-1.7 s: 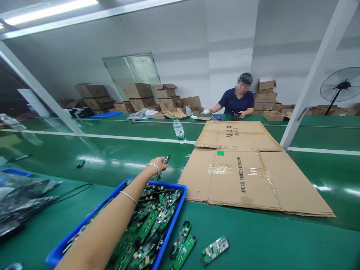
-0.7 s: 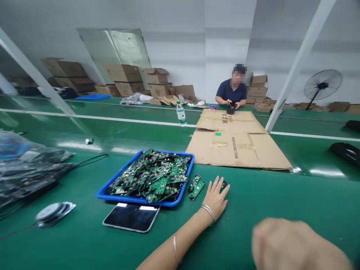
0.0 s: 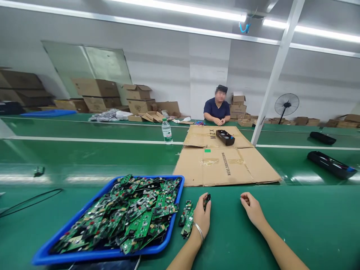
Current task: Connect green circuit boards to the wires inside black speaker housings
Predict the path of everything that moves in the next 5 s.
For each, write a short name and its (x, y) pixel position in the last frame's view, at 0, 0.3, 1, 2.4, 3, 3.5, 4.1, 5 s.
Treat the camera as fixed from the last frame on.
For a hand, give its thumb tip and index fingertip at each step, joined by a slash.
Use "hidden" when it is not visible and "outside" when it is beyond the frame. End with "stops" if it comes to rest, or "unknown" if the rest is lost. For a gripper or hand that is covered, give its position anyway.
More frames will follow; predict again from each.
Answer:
green circuit board: (206, 200) (218, 209) (216, 205) (202, 196) (204, 209) (195, 244) (198, 262) (206, 269)
black speaker housing with wires: (225, 137) (225, 137) (223, 145) (238, 190) (263, 257) (262, 258) stops
left hand: (209, 201)/(209, 194) (218, 214)/(222, 205) (217, 206)/(219, 198) (204, 194)/(202, 191) (205, 203)/(198, 198) (200, 234)/(192, 224) (201, 244)/(207, 245) outside/(211, 256)
right hand: (242, 198)/(241, 199) (241, 199)/(240, 200) (237, 163)/(234, 156) (241, 198)/(241, 199) outside outside outside outside/(210, 267)

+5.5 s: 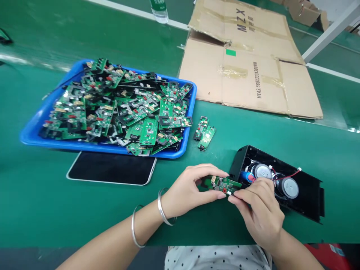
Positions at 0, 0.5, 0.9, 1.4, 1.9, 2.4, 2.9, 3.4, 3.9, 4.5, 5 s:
green circuit board: (226, 185) (222, 181) (221, 165) (232, 182) (231, 188) (233, 186) (233, 189) (232, 195) (230, 204) (284, 230) (295, 170)
left hand: (227, 195)/(228, 178) (220, 170)/(228, 171) (219, 175)/(225, 159) (227, 198)/(233, 171) (229, 207)/(237, 181) (229, 207)/(239, 183) (229, 207)/(241, 185) (226, 218)/(239, 198) (233, 247)/(240, 196) (293, 244)/(288, 223) (303, 175)/(298, 171)
right hand: (235, 193)/(235, 199) (263, 196)/(261, 197) (259, 235)/(256, 211) (243, 195)/(238, 189) (240, 192)/(238, 188) (239, 195)/(235, 190) (237, 196)/(234, 192) (236, 199)/(233, 196) (242, 200)/(236, 209) (287, 174)/(281, 167) (286, 173)/(279, 171)

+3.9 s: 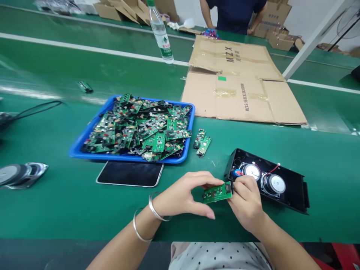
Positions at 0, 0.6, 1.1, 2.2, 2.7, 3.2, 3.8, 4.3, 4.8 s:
green circuit board: (218, 193) (258, 209) (265, 162) (265, 160) (264, 167) (262, 158) (258, 152) (264, 158) (267, 165)
left hand: (217, 220)/(226, 186) (263, 217)/(263, 204) (271, 165)/(268, 163) (263, 162)/(267, 161) (264, 167)/(271, 168) (263, 162)/(268, 158) (255, 157)/(260, 153) (258, 163)/(267, 159) (262, 164)/(271, 164)
right hand: (227, 190)/(224, 199) (266, 169)/(261, 164) (267, 169)/(261, 168) (266, 171)/(259, 174) (264, 172)/(262, 168) (267, 172)/(266, 164) (271, 172)/(269, 170) (267, 172)/(263, 174) (267, 171)/(264, 171)

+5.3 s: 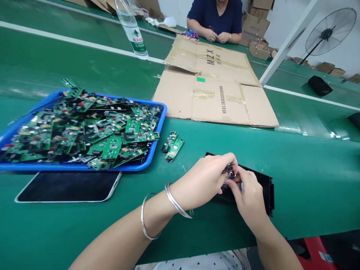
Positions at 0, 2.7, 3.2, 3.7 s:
right hand: (231, 178)/(229, 170) outside unknown

